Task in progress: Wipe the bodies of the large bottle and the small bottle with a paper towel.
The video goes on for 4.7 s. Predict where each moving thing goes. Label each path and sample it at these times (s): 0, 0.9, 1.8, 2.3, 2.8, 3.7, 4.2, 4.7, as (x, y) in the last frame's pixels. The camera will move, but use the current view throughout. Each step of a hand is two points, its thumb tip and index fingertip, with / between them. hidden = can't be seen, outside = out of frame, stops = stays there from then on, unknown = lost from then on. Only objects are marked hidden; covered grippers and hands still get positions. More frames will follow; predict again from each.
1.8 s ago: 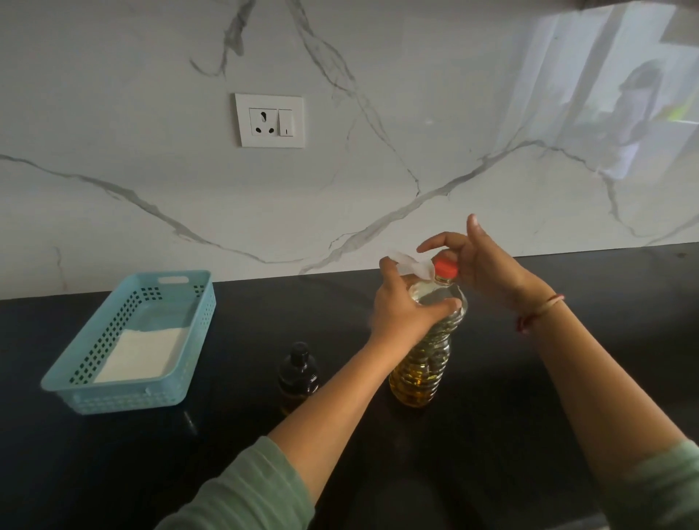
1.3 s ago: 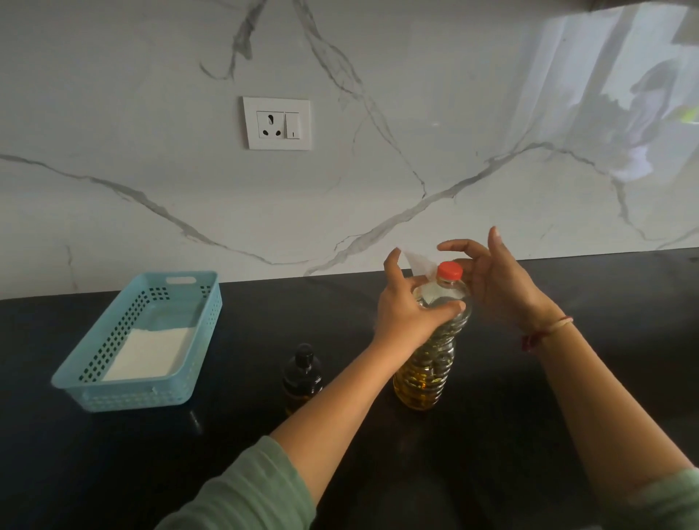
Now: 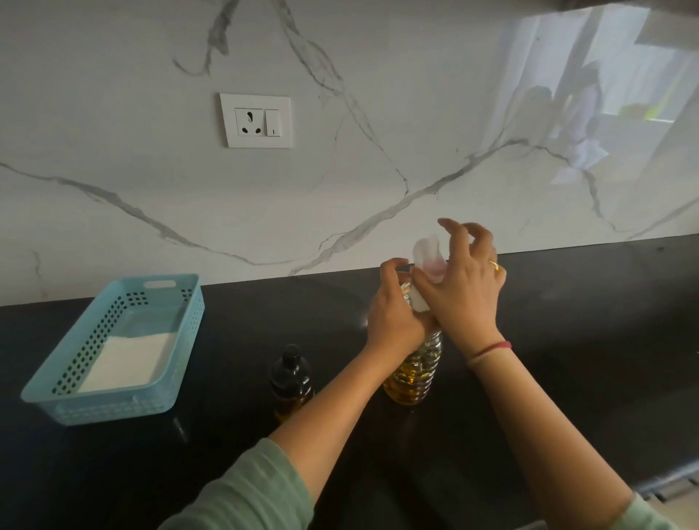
white paper towel: (427, 269) (445, 289) (449, 283) (451, 285) (434, 286) (412, 271) (411, 285) (429, 295)
left hand: (448, 308)/(406, 261) (449, 311)/(411, 264) (455, 307)/(411, 266) (455, 311)/(414, 269) (449, 309)/(413, 264) (464, 318)/(418, 267) (402, 274)/(410, 270) (439, 289)/(433, 267)
right hand: (412, 263)/(444, 221) (429, 287)/(454, 269) (451, 281)/(422, 288) (468, 265)/(416, 283) (437, 254)/(417, 270) (429, 270)/(419, 258) stops

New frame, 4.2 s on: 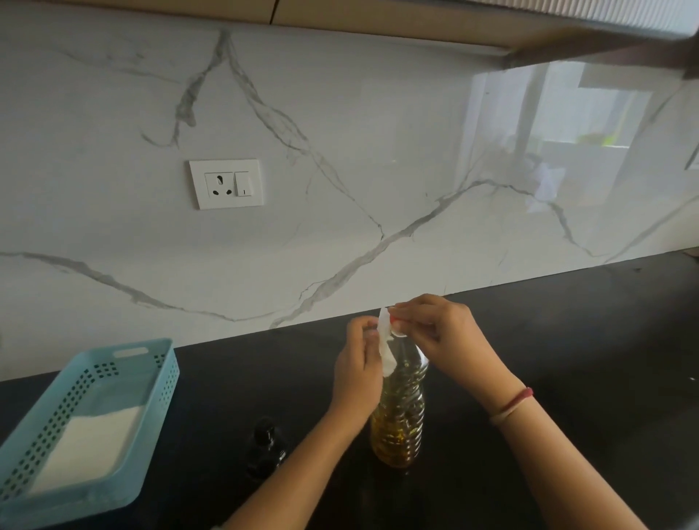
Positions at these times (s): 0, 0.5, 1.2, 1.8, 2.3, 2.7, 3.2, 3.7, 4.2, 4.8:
white paper towel: (386, 341) (403, 353) (403, 343) (392, 350) (397, 332) (392, 347) (371, 349) (402, 382) (428, 368) (404, 368)
left hand: (375, 330)/(384, 324) (410, 349)/(406, 321) (426, 352)/(414, 320) (400, 370)/(387, 335) (432, 362)/(431, 331) (438, 379)/(417, 313) (371, 348)/(370, 332) (408, 368)/(427, 361) (399, 277)/(395, 289) (444, 285)/(420, 290)
right hand: (397, 324)/(388, 312) (399, 323)/(388, 312) (400, 326)/(395, 313) (398, 321)/(391, 308) (402, 321)/(397, 309) (402, 320)/(395, 308) (403, 326)/(399, 312) (411, 404)/(394, 374) (427, 374)/(439, 369) (409, 367)/(411, 350)

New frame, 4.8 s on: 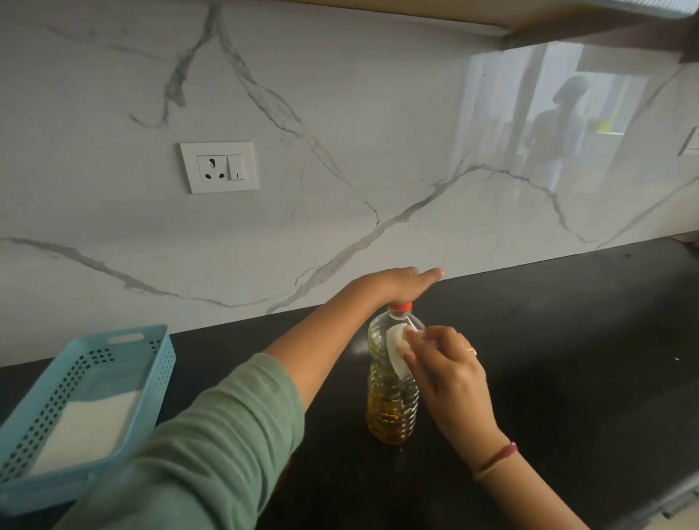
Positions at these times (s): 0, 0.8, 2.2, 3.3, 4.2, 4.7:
white paper towel: (400, 349) (418, 325) (406, 352) (411, 343) (426, 362) (423, 360)
left hand: (440, 268)/(416, 274) (443, 282)/(427, 289) (451, 279)/(430, 288) (444, 280)/(425, 290) stops
right hand: (406, 348)/(407, 332) (405, 322)/(408, 305) (375, 407)/(405, 340) (414, 360)/(405, 337) (428, 365)/(431, 350) (418, 361)/(419, 348)

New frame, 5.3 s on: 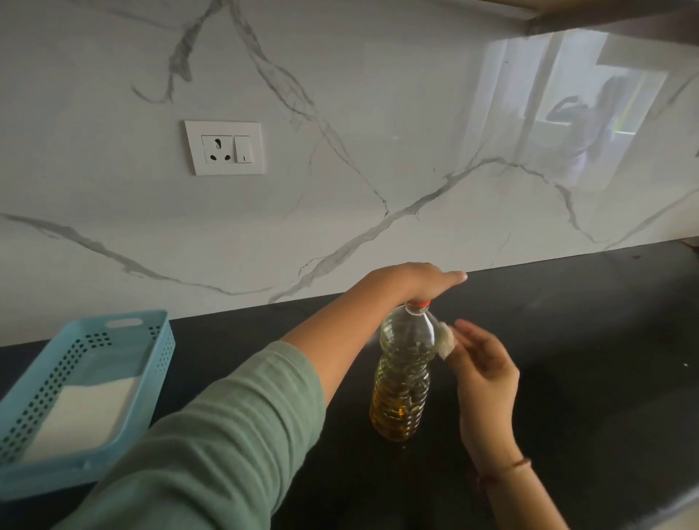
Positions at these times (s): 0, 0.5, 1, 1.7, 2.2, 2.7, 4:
white paper towel: (444, 340) (441, 340) (418, 329) (396, 332) (388, 338) (383, 337) (411, 366)
left hand: (464, 274)/(437, 285) (462, 274)/(435, 285) (462, 275)/(433, 275) (456, 271)/(430, 277) (458, 269)/(431, 273) (450, 270)/(424, 264) (454, 271)/(428, 270)
right hand: (447, 342)/(454, 325) (444, 342)/(449, 323) (463, 310)/(425, 306) (450, 279)/(391, 298) (368, 315)/(372, 317) (402, 293)/(386, 304) (415, 383)/(409, 369)

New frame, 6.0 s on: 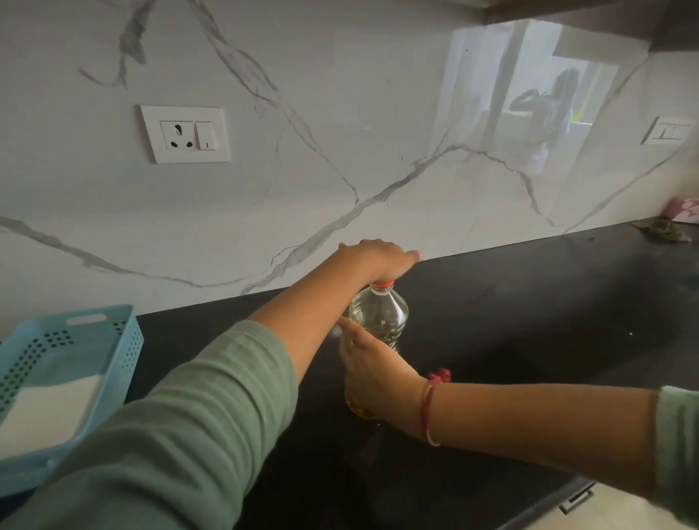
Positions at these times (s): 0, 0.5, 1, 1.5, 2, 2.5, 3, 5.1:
white paper towel: hidden hidden hidden (380, 356) (378, 346) (377, 337) (375, 328) (369, 360)
left hand: (414, 250)/(391, 254) (415, 252)/(391, 257) (418, 252)/(391, 257) (422, 253)/(395, 257) (420, 256)/(395, 253) (417, 257)/(391, 258) (415, 257)/(392, 258) (410, 264)/(395, 254)

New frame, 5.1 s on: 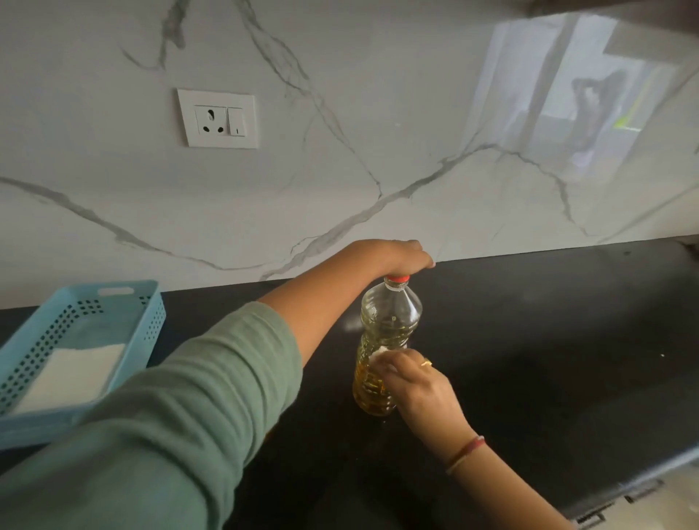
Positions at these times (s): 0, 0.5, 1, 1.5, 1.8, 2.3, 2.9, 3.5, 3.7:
white paper towel: (379, 355) (384, 357) (389, 359) (394, 361) (398, 359) (404, 356) (413, 352) (412, 357) (409, 371)

